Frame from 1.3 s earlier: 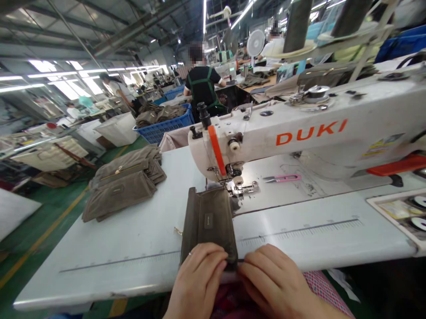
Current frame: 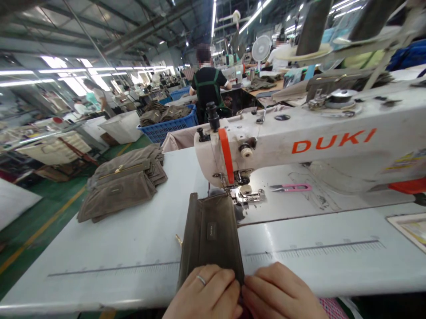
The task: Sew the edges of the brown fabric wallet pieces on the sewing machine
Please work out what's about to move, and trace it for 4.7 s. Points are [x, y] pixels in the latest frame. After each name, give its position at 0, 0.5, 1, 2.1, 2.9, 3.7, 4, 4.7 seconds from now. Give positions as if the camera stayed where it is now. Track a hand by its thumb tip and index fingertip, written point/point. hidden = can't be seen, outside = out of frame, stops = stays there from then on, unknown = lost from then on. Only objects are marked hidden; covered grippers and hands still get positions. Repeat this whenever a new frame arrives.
brown fabric wallet piece: [212, 241] [212, 221] [210, 205] [205, 179] [200, 217] [205, 226] [202, 210] [203, 190]
left hand: [238, 290]/[241, 276] [239, 250]/[241, 231] [230, 233]/[237, 234] [225, 197]/[229, 197] [218, 210]/[227, 209] [240, 254]/[239, 230] [229, 230]/[237, 214] [220, 207]/[226, 201]

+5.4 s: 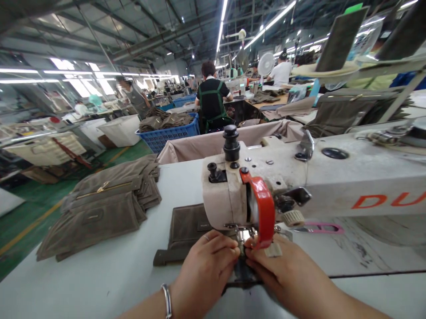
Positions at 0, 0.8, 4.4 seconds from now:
brown fabric wallet piece: [93, 224] [93, 224] [172, 297]
left hand: [241, 256]/[246, 256] [234, 241]/[241, 243] outside/[186, 291]
right hand: [254, 256]/[245, 261] [251, 244]/[243, 245] outside/[218, 309]

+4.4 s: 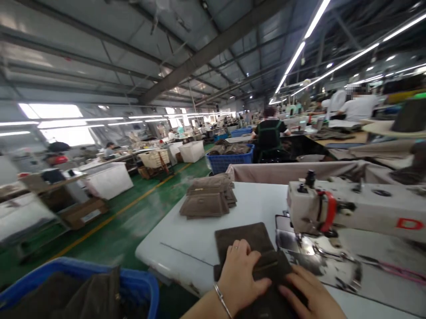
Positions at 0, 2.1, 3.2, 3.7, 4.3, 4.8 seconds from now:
brown fabric wallet piece: [252, 261] hidden [306, 317] [290, 263] [266, 241] [271, 245]

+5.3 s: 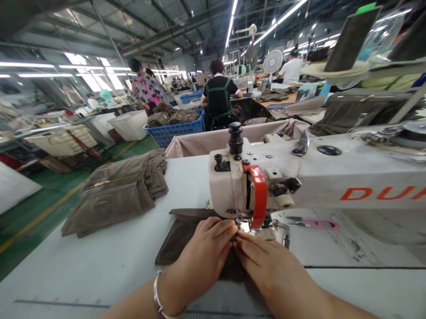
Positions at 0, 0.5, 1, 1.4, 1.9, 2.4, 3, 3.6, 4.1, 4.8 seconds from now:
brown fabric wallet piece: [201, 241] [202, 241] [201, 239] [202, 239] [203, 230] [207, 230] [206, 229] [204, 220] [204, 204] [215, 271]
left hand: [230, 244]/[242, 229] [233, 261]/[242, 234] [225, 256]/[242, 242] [231, 266]/[249, 253] [237, 254]/[247, 245] [237, 262]/[246, 259] [236, 260]/[246, 260] [237, 249]/[243, 250] [231, 226]/[237, 227] [233, 242]/[244, 241]
right hand: [246, 263]/[234, 250] [261, 265]/[236, 256] [258, 242]/[253, 238] [248, 289]/[242, 281] [249, 271]/[240, 270] [257, 272]/[250, 274] [253, 271]/[246, 272] [256, 262]/[240, 255] [251, 254]/[238, 246] [255, 260]/[243, 258]

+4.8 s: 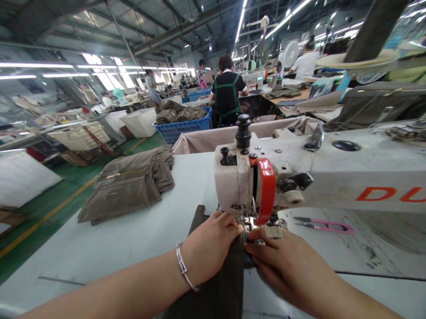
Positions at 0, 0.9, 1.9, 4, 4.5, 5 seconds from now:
brown fabric wallet piece: [218, 266] [211, 278] [220, 283] [219, 276] [219, 256] [220, 230]
left hand: [238, 238]/[248, 239] [183, 280]/[187, 267] outside outside outside [243, 284]/[252, 287]
right hand: [260, 258]/[247, 255] [242, 268]/[243, 251] outside outside unknown

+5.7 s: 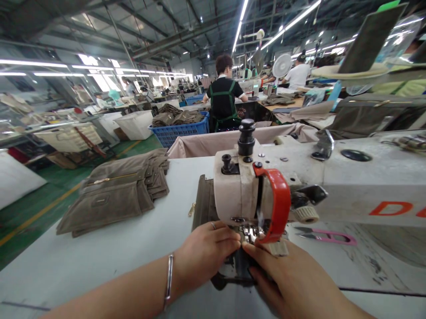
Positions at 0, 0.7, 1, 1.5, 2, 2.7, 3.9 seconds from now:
brown fabric wallet piece: [214, 213] [212, 207] [202, 267] [201, 270] [201, 270] [202, 270] [201, 233]
left hand: [236, 249]/[243, 249] [227, 237]/[234, 234] [245, 318]/[243, 267] [237, 314]/[246, 286] [233, 308]/[242, 290] outside/[254, 293] [239, 258]/[247, 246]
right hand: [260, 267]/[242, 249] [259, 261]/[245, 250] [260, 264]/[245, 257] [263, 281]/[247, 282] [266, 281]/[242, 265] [272, 285]/[248, 281] [267, 259]/[252, 248]

